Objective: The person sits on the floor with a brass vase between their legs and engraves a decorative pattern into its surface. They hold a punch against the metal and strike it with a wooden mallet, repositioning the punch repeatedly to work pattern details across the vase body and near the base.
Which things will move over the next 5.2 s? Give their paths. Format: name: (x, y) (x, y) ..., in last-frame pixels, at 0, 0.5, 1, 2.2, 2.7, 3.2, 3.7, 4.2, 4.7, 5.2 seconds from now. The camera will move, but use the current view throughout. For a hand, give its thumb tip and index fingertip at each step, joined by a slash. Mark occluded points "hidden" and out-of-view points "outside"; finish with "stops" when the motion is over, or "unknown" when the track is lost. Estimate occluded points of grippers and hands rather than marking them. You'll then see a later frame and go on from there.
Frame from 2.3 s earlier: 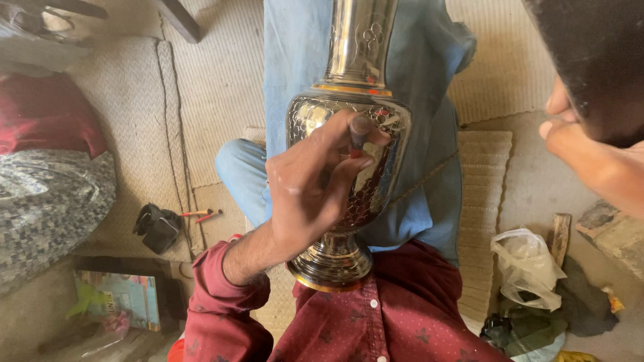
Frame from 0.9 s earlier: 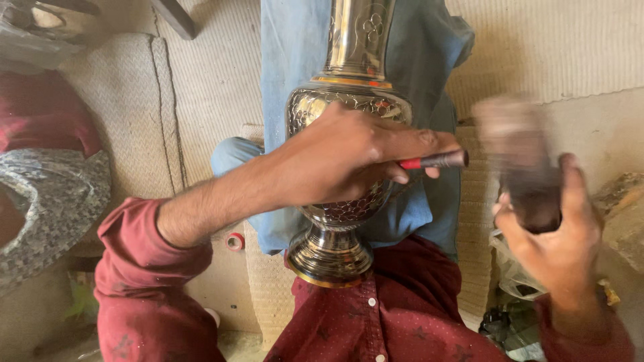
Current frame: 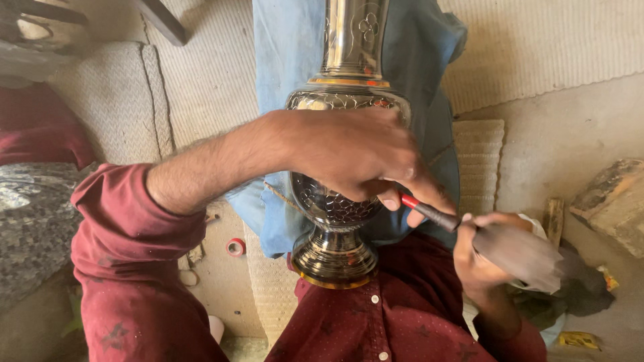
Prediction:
dark wooden mallet: (515, 253) (580, 210) (567, 94) (456, 113) (613, 211) (507, 219) (564, 276) (564, 272) (509, 169) (430, 101)
metal punch with red band: (423, 208) (418, 162) (386, 153) (339, 154) (413, 165) (423, 200) (417, 210) (417, 207) (402, 173) (335, 156)
left hand: (403, 219)/(467, 224) (390, 173)/(449, 138) (370, 164)/(398, 120) (351, 164)/(325, 128) (394, 180)/(441, 142) (393, 212)/(461, 202) (389, 218)/(451, 227) (389, 212)/(452, 211) (366, 185)/(418, 151) (345, 165)/(331, 135)
right hand: (468, 222)/(511, 226) (507, 201)/(584, 190) (522, 170)/(557, 102) (562, 143)/(499, 72) (539, 207)/(576, 179) (488, 228)/(543, 219) (490, 238)/(561, 241) (494, 232)/(535, 236) (524, 196)/(562, 150) (556, 119)/(463, 53)

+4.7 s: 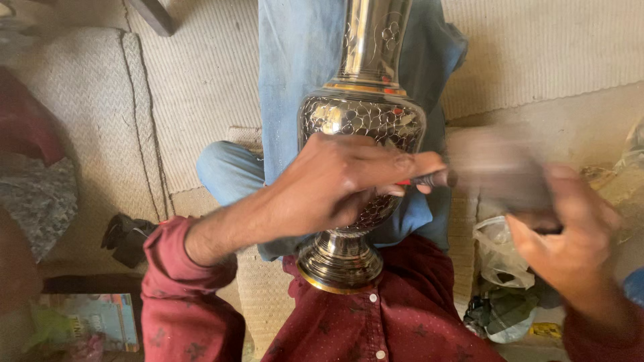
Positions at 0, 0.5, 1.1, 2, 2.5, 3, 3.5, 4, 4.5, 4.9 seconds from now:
dark wooden mallet: (506, 176) (443, 111) (393, 100) (478, 94) (538, 170) (605, 300) (519, 178) (467, 75) (631, 58) (567, 97)
metal punch with red band: (418, 180) (350, 162) (330, 164) (376, 152) (414, 174) (422, 216) (407, 176) (346, 154) (348, 144) (396, 152)
left hand: (378, 191)/(437, 160) (359, 171)/(348, 141) (352, 169)/(307, 144) (379, 170)/(380, 123) (399, 187)/(435, 153) (392, 215)/(459, 227) (368, 183)/(427, 152) (359, 161)/(343, 123) (365, 152)/(350, 110) (387, 169)/(414, 120)
right hand: (518, 201)/(559, 161) (559, 133)/(484, 68) (557, 114)/(431, 76) (566, 155)/(503, 76) (529, 204)/(586, 162) (529, 239)/(565, 245) (548, 204)/(565, 190) (561, 143)/(516, 69) (553, 117)/(514, 48) (549, 174)/(558, 143)

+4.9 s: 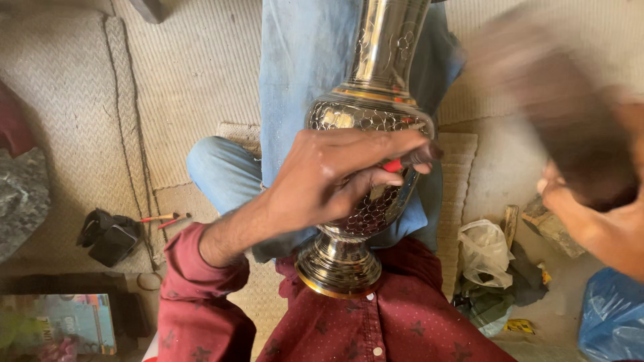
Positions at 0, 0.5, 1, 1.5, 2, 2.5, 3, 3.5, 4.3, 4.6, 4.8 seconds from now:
dark wooden mallet: (558, 113) (526, 200) (584, 278) (614, 154) (441, 69) (425, 100) (432, 86) (525, 105) (587, 230) (541, 219) (586, 270)
metal punch with red band: (404, 161) (428, 187) (425, 205) (398, 158) (344, 139) (362, 146) (344, 146) (402, 138) (429, 191) (441, 180) (436, 199)
left hand: (393, 177)/(426, 132) (410, 204)/(469, 183) (395, 211)/(461, 209) (388, 176)/(418, 127) (359, 157)/(336, 110) (370, 160)/(359, 135) (366, 148)/(328, 123) (400, 163)/(417, 104) (405, 205)/(468, 180) (415, 197)/(483, 177) (409, 204)/(478, 205)
right hand: (538, 185)/(549, 156) (507, 224)/(564, 203) (512, 226)/(538, 225) (552, 183)/(571, 174) (545, 123)/(498, 58) (560, 108)/(462, 53) (556, 89)/(491, 46) (562, 170)/(563, 90) (508, 226)/(563, 214) (505, 227)/(569, 219) (523, 234)/(575, 233)

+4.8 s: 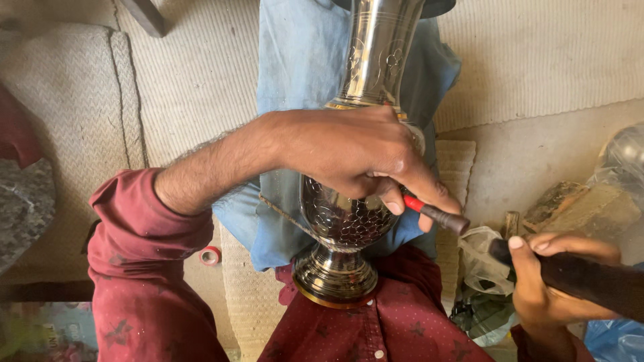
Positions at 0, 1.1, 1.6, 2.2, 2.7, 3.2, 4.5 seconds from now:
dark wooden mallet: (584, 279) (490, 47) (407, 90) (490, 97) (509, 166) (512, 171) (615, 166)
metal punch with red band: (428, 210) (337, 160) (328, 169) (372, 150) (424, 163) (426, 169) (400, 158)
left hand: (402, 215)/(469, 216) (354, 169)/(324, 144) (356, 172)/(311, 157) (374, 164)/(365, 128) (411, 183)/(456, 135) (409, 186)/(455, 152) (393, 174)/(412, 139)
right hand: (521, 242)/(572, 241) (552, 130)/(467, 64) (580, 131)/(451, 111) (601, 133)/(504, 84) (535, 212)/(573, 163) (501, 209)/(550, 171) (563, 162)/(578, 168)

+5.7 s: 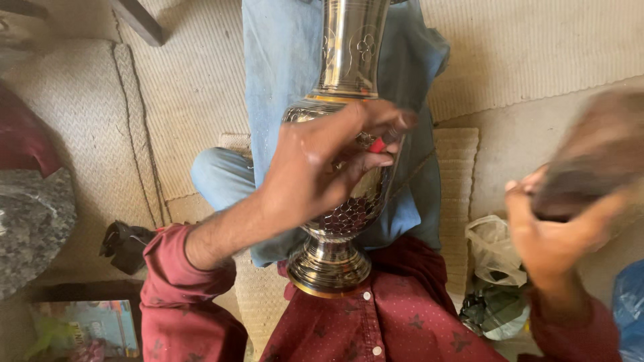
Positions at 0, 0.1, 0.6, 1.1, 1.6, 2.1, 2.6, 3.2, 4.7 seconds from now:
dark wooden mallet: (594, 156) (602, 189) (534, 232) (559, 195) (560, 227) (540, 294) (564, 257) (502, 234) (447, 126)
metal punch with red band: (386, 139) (390, 140) (360, 161) (395, 184) (402, 205) (399, 233) (408, 216) (402, 215) (331, 167)
left hand: (375, 157)/(400, 113) (381, 157)/(403, 113) (364, 180)/(365, 140) (379, 203)/(418, 165) (385, 220)/(435, 194) (375, 233)/(436, 244) (388, 224)/(456, 221) (377, 219)/(443, 216) (349, 171)/(319, 140)
right hand: (524, 189)/(602, 166) (541, 186)/(616, 145) (435, 220)/(530, 198) (466, 240)/(540, 218) (496, 238)/(541, 241) (500, 258)/(512, 265) (490, 245)/(573, 236) (504, 238)/(529, 254) (556, 151)/(489, 83)

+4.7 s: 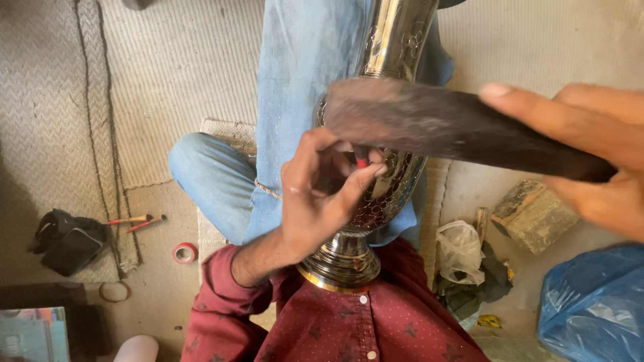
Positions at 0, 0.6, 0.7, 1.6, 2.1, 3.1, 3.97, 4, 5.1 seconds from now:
dark wooden mallet: (463, 129) (598, 270) (598, 278) (551, 258) (559, 307) (598, 202) (408, 106) (398, 101) (434, 90)
metal punch with red band: (361, 157) (433, 193) (434, 190) (430, 216) (426, 225) (413, 170) (342, 161) (340, 161) (370, 139)
left hand: (378, 163)/(354, 128) (414, 213)/(476, 179) (416, 210)/(475, 176) (402, 220)/(473, 227) (399, 226)/(466, 246) (401, 182)/(436, 143) (358, 166)/(332, 139) (357, 167)/(327, 140) (377, 153)/(374, 115)
right hand: (554, 159)/(515, 92) (539, 248)/(617, 247) (532, 249)/(588, 251) (497, 247)/(536, 236) (498, 265)/(492, 262) (546, 189)/(563, 195) (515, 103)/(431, 51) (517, 100)/(432, 50) (523, 113)/(468, 41)

